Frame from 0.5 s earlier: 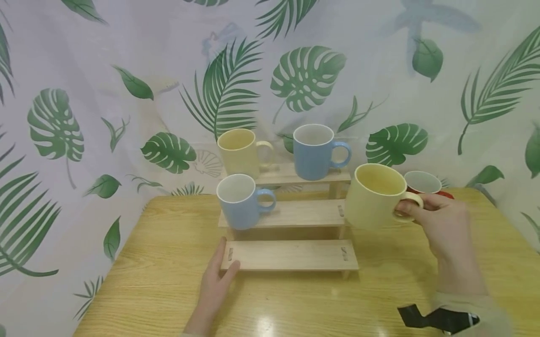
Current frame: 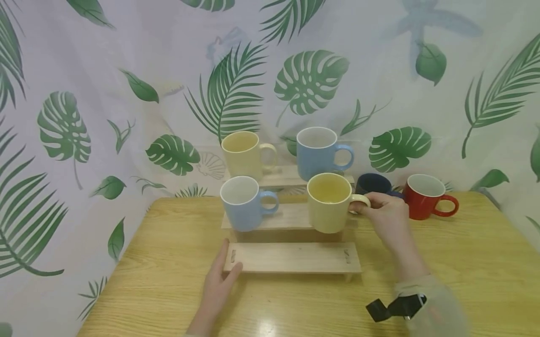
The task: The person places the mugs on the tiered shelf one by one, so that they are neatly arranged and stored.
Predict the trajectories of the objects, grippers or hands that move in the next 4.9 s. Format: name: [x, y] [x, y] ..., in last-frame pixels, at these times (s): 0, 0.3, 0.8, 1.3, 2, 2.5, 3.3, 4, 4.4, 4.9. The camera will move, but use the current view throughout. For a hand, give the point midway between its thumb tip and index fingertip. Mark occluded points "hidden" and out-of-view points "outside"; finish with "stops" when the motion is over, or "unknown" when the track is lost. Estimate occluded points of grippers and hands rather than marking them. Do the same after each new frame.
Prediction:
navy blue mug: [373, 186] [373, 186] [373, 186] [373, 186] [373, 186] [373, 186] [373, 186] [371, 198] [370, 205] [370, 218]
right hand: [353, 201] [347, 200] [346, 201] [345, 200] [369, 197] [380, 192] [383, 194] [385, 206] [386, 215] [388, 228]

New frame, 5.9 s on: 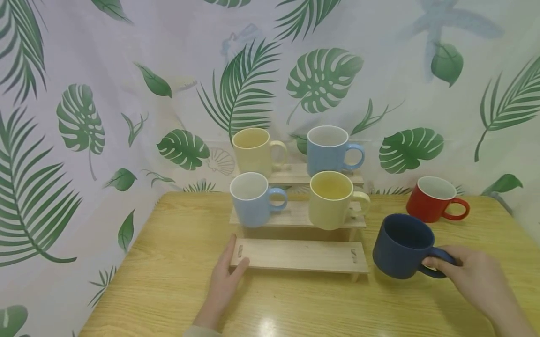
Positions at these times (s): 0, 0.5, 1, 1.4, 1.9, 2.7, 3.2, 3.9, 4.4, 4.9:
navy blue mug: [402, 246] [355, 256] [295, 251] [266, 249] [260, 249] stops
right hand: [419, 252] [376, 260] [320, 249] [293, 246] [286, 244] [285, 242] [292, 244] [332, 253] [379, 241] [425, 214]

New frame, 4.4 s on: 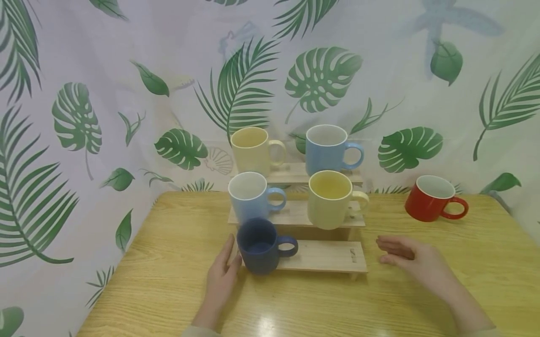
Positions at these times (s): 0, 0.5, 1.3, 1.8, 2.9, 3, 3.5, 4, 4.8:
red mug with white inside: [430, 198] [430, 198] [430, 198] [429, 199] [415, 210] [415, 211] [408, 220] [399, 239] [371, 254]
right hand: [377, 240] [423, 212] [435, 201] [436, 209] [422, 223] [422, 224] [421, 233] [412, 246] [389, 256]

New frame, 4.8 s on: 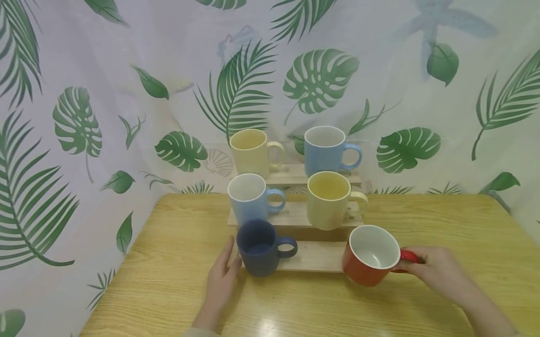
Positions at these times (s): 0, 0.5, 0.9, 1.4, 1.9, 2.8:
red mug with white inside: [370, 255] [342, 252] [335, 251] stops
right hand: [389, 256] [363, 250] [355, 248] [355, 246] [377, 247] [386, 253]

